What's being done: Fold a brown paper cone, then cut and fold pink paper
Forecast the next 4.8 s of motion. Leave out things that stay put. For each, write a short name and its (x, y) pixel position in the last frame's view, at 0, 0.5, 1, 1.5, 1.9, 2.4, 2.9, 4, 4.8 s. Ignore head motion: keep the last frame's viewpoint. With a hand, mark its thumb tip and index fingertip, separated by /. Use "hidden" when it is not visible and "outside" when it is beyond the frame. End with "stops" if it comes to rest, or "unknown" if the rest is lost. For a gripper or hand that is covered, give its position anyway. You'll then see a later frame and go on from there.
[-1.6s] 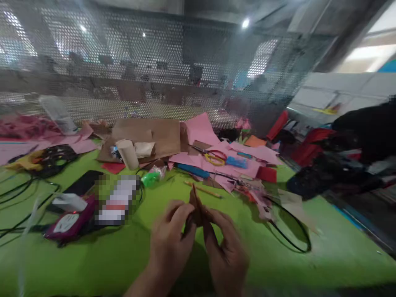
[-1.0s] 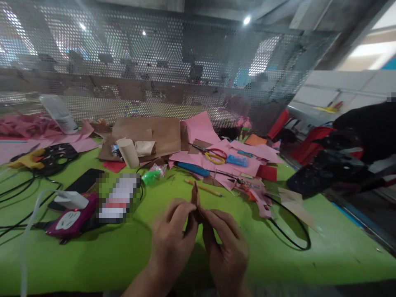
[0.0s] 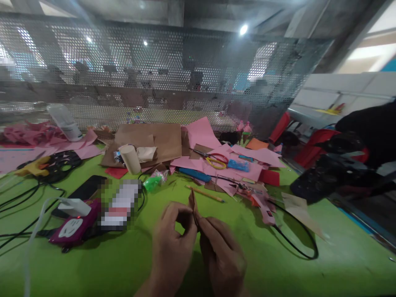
brown paper cone: (195, 211) (193, 213) (190, 217) (191, 220) (194, 222) (201, 233) (191, 226) (185, 218) (190, 188)
left hand: (191, 215)/(194, 219) (189, 213)/(190, 215) (186, 223)/(189, 219) (188, 226)/(192, 223) (194, 233)/(196, 225) (195, 251)/(199, 250) (190, 245)/(185, 221) (177, 219)/(175, 197) unknown
right hand: (205, 231)/(198, 216) (201, 233)/(195, 214) (200, 231)/(191, 216) (198, 228)/(193, 220) (201, 228)/(196, 223) (205, 230)/(199, 228) (197, 231)/(191, 225) (198, 217)/(197, 217) (198, 188)/(199, 193)

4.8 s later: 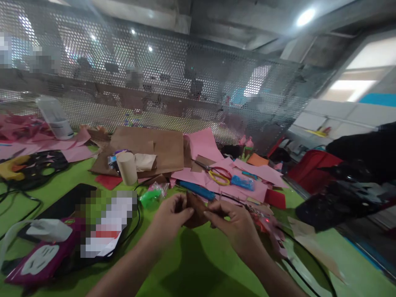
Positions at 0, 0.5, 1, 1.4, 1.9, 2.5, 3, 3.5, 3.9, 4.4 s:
brown paper cone: (196, 211) (196, 218) (193, 219) (193, 217) (195, 218) (194, 219) stops
right hand: (205, 212)/(206, 218) (202, 215)/(201, 229) (202, 218)/(202, 219) (202, 218)/(204, 230) (205, 212)/(199, 228) (203, 217)/(210, 232) (203, 217)/(204, 225) (203, 221)/(203, 230) stops

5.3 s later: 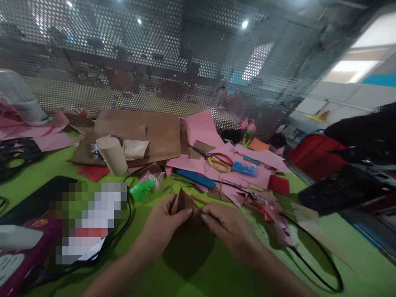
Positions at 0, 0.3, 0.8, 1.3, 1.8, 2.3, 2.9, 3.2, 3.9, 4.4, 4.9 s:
right hand: (202, 213)/(208, 227) (202, 214)/(203, 219) (205, 213)/(203, 214) (205, 215)/(201, 216) (202, 215)/(200, 217) (207, 216)/(201, 221) (204, 215)/(203, 218) (207, 215)/(204, 220) stops

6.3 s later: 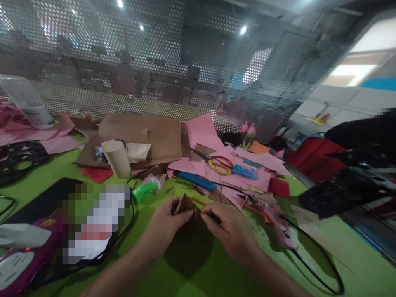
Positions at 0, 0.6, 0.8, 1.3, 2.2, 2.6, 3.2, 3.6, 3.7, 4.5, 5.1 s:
right hand: (204, 213)/(205, 223) (205, 213)/(203, 211) (204, 213)/(202, 215) (207, 215)/(203, 220) (207, 216)/(203, 220) (209, 214)/(204, 217) (208, 212)/(204, 216) (205, 215)/(203, 212) (206, 213)/(203, 217) (208, 211)/(203, 212) (209, 215)/(206, 221)

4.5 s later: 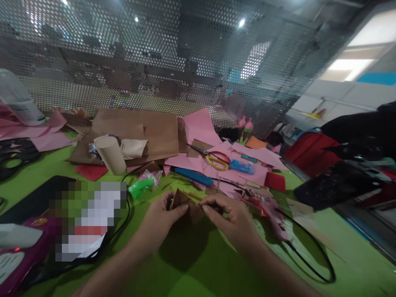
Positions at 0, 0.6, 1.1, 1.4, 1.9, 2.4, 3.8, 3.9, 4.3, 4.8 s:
right hand: (205, 206)/(200, 207) (206, 210)/(203, 216) (206, 208)/(204, 217) (203, 210)/(200, 212) (206, 207)/(202, 213) (203, 210)/(203, 213) (203, 209)/(204, 215) (204, 208)/(204, 216) (205, 206)/(203, 214) (207, 203)/(206, 212)

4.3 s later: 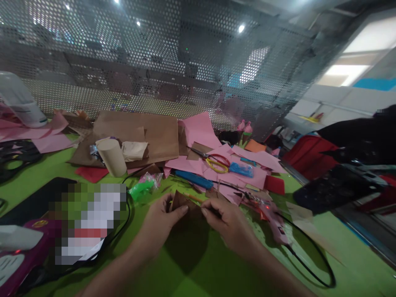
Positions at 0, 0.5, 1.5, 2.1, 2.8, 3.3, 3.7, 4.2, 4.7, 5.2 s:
left hand: (192, 206)/(187, 200) (191, 205)/(186, 200) (195, 204)/(195, 211) (195, 208)/(196, 214) (193, 206)/(193, 213) (193, 206)/(194, 212) (193, 206)/(194, 214) (195, 206)/(198, 211) (192, 205)/(195, 213) (193, 205)/(198, 210)

